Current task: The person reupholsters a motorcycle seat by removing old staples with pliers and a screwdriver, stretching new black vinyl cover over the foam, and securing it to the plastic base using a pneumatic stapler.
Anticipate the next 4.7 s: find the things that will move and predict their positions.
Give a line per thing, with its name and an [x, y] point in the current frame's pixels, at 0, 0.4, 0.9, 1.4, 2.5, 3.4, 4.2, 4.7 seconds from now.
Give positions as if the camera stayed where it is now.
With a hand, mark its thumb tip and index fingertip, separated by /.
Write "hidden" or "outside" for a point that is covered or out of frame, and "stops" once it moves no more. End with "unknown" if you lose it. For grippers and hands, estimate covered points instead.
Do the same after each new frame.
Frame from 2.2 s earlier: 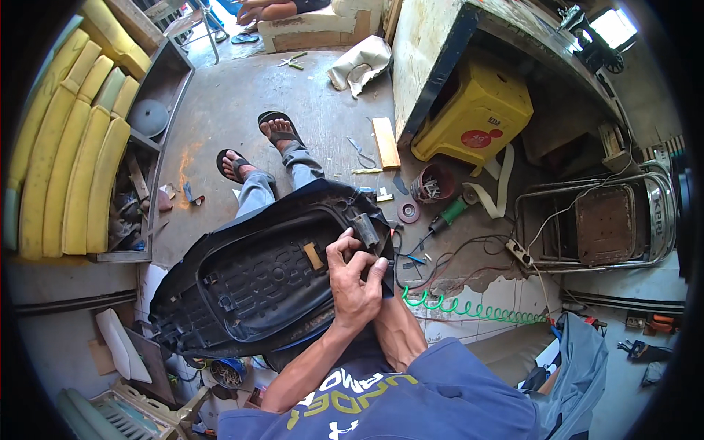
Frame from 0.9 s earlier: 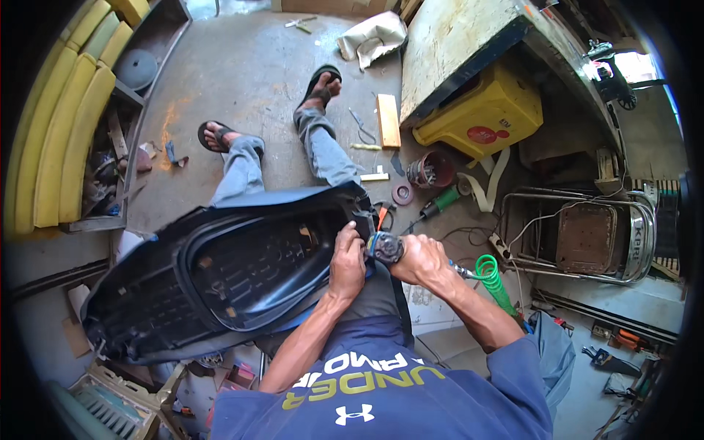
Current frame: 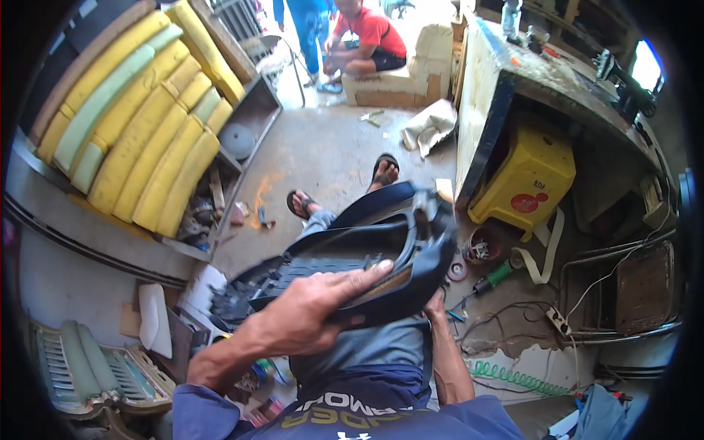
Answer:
black vinyl motorcycle seat: [341, 262] [282, 157] [337, 255] [339, 226] [336, 211] [344, 227] [349, 229] [348, 223]
right hand: [412, 280]/[417, 268] [453, 229]/[416, 190] [394, 236]/[387, 243] [397, 220]/[406, 224] [393, 206]/[385, 215] [412, 241]/[415, 236] [426, 244]/[422, 252] [427, 238]/[417, 250]

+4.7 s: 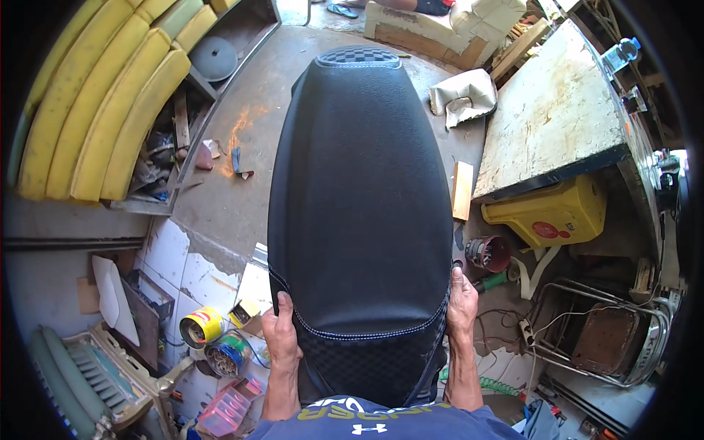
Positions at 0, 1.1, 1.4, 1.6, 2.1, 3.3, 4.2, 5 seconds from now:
black vinyl motorcycle seat: [361, 231] [372, 234] [371, 241] [372, 247] [362, 281] [378, 269] [351, 370] [307, 398]
left hand: [282, 293]/[294, 309] [304, 284]/[322, 283] [299, 279]/[318, 282] [299, 277]/[318, 280] [287, 269]/[309, 267] [296, 259]/[315, 268] [374, 372]/[392, 365] [128, 334]/[131, 322]
right hand: [457, 268]/[438, 275] [453, 270]/[435, 276] [450, 264]/[433, 266] [449, 260]/[431, 263] [424, 233]/[414, 241] [417, 229]/[414, 229] [452, 405]/[457, 403] [378, 381]/[389, 390]

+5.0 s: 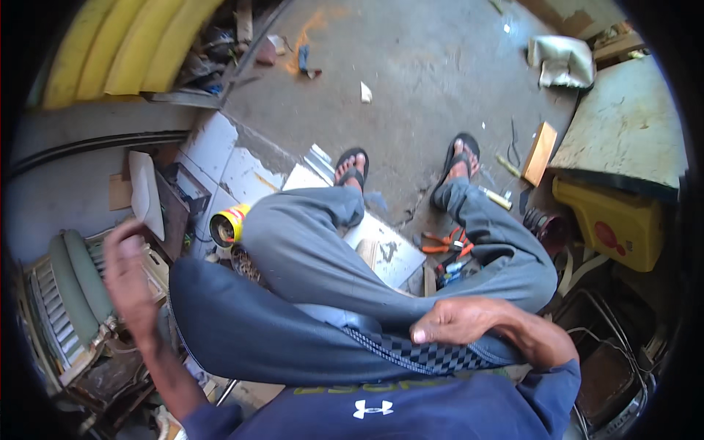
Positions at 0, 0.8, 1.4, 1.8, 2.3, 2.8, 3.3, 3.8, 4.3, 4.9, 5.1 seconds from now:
black vinyl motorcycle seat: [324, 335] [371, 264] [374, 287] [366, 314] [369, 327] [421, 389] [372, 257] [352, 262] [360, 268] stops
blue pneumatic stapler: [454, 267] [454, 267] [454, 267] [454, 267] [456, 273] [458, 279] [460, 285] [451, 275] [502, 309] [475, 306] [480, 320]
left hand: [132, 236]/[140, 222] [361, 238]/[345, 224] [372, 240]/[348, 239] [368, 264]/[339, 262] [415, 325]/[398, 298] [356, 421]/[351, 396] [427, 283]/[436, 265] [433, 289]/[441, 268] [440, 287]/[442, 269] [437, 299]/[438, 276] [435, 306]/[437, 284]
right hand: [411, 337]/[415, 347] [428, 256]/[456, 254] [414, 247]/[426, 263] [395, 282]/[398, 301] [398, 286]/[406, 274] [396, 410]/[399, 402] [446, 274]/[460, 265] [433, 276]/[451, 265] [483, 287]/[490, 268] [460, 280]/[471, 268] [465, 285]/[470, 272]

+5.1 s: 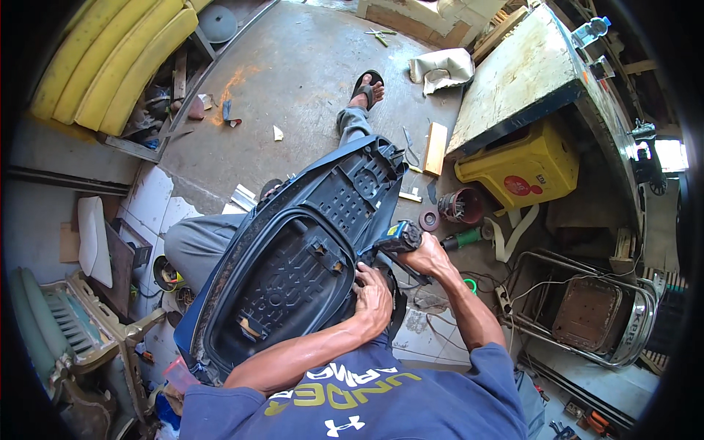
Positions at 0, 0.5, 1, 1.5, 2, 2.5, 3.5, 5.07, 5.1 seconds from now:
black vinyl motorcycle seat: [295, 264] [293, 256] [293, 254] [295, 255] [295, 255] [286, 246] [309, 307] [280, 200] [281, 201]
blue pneumatic stapler: [399, 241] [409, 259] [387, 276] [377, 292] [397, 282] hidden hidden hidden hidden
left hand: [375, 289]/[370, 267] [373, 300]/[373, 281] [355, 323]/[354, 304] [350, 334]/[349, 316] [350, 328]/[347, 308] [329, 272]/[345, 226] [323, 401]/[334, 380] [299, 190]/[269, 184] [300, 188]/[271, 184]
right hand: [390, 249]/[393, 242] [400, 270]/[405, 261] [383, 289]/[385, 279] [380, 307]/[380, 299] [396, 295]/[395, 284] [395, 284]/[403, 277] [367, 220]/[384, 231] [320, 186]/[355, 178] [321, 186]/[355, 179]

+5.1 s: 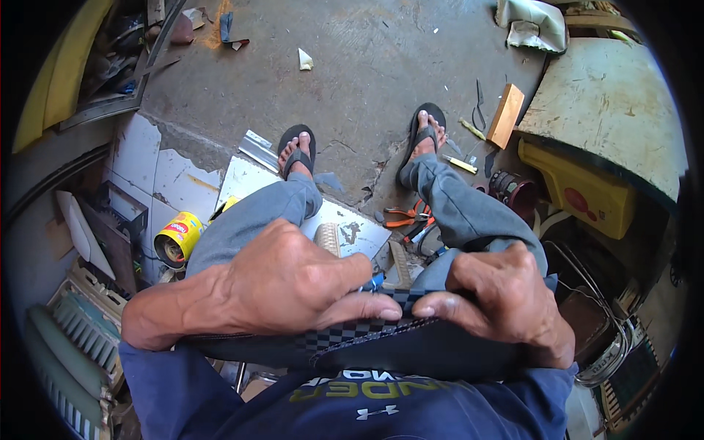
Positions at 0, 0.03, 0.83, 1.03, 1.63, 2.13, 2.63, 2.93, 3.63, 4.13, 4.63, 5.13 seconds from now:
black vinyl motorcycle seat: [357, 335] [359, 332] [366, 333] [372, 342] [375, 329] [409, 288] [423, 312] [417, 331] [382, 296] [452, 398] [414, 255] [413, 214]
blue pneumatic stapler: hidden hidden hidden hidden hidden [461, 411] [461, 411] [461, 411] [461, 411] [461, 411] [443, 245] [436, 248]
left hand: [388, 317]/[330, 289] [391, 313]/[333, 282] [373, 283]/[352, 276] [421, 339]/[416, 312] [406, 292]/[392, 282] [401, 238]/[403, 230] [382, 260]/[393, 258] [375, 274]/[385, 267] [391, 279]/[340, 229] [408, 438]/[415, 405] [435, 299]/[442, 288] [416, 293]/[429, 278]
right hand: [422, 313]/[470, 298] [421, 307]/[469, 293] [382, 296]/[406, 303] [386, 300]/[395, 292] [528, 349]/[544, 322] [296, 391]/[280, 388] [367, 351]/[375, 330] [451, 345]/[491, 317] [342, 367]/[349, 356] [463, 375]/[484, 385] [430, 253]/[442, 246] [424, 254]/[445, 250]

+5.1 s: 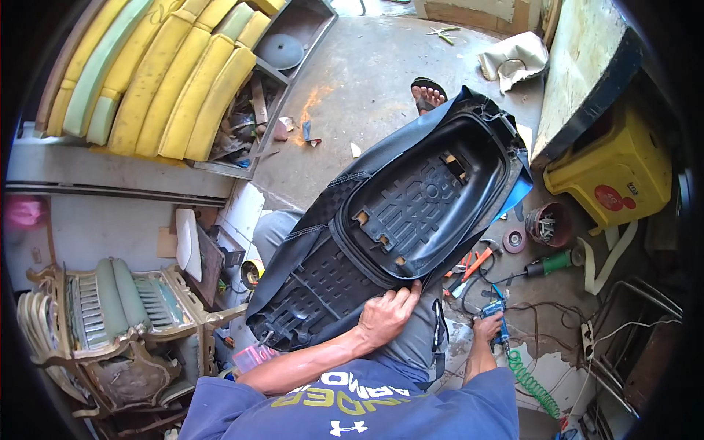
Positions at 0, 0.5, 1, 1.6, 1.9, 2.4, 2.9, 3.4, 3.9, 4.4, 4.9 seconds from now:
black vinyl motorcycle seat: [391, 220] [390, 228] [380, 231] [393, 245] [386, 254] [373, 253] [379, 258] [377, 258] [376, 257] [362, 264] [337, 292]
blue pneumatic stapler: [493, 313] [494, 311] [486, 317] [463, 308] [467, 293] [473, 310] [426, 337] [433, 335] [475, 334] [476, 315] [445, 368]
left hand: [410, 302]/[418, 283] [405, 302]/[417, 281] [406, 300]/[419, 280] [414, 307]/[427, 287] [420, 304]/[431, 287] [378, 317]/[369, 305] [379, 309]/[367, 305] [381, 311]/[372, 307] [383, 316]/[375, 303] [328, 350]/[344, 331] [277, 262]/[281, 251]
right hand: [479, 320]/[501, 313] [488, 321]/[502, 315] [487, 324]/[496, 317] [445, 325]/[455, 312] [451, 309]/[463, 303] [450, 329]/[459, 324] [395, 354]/[404, 347] [400, 350]/[408, 338] [452, 359]/[453, 354] [478, 290]/[485, 290] [501, 247]/[485, 239]

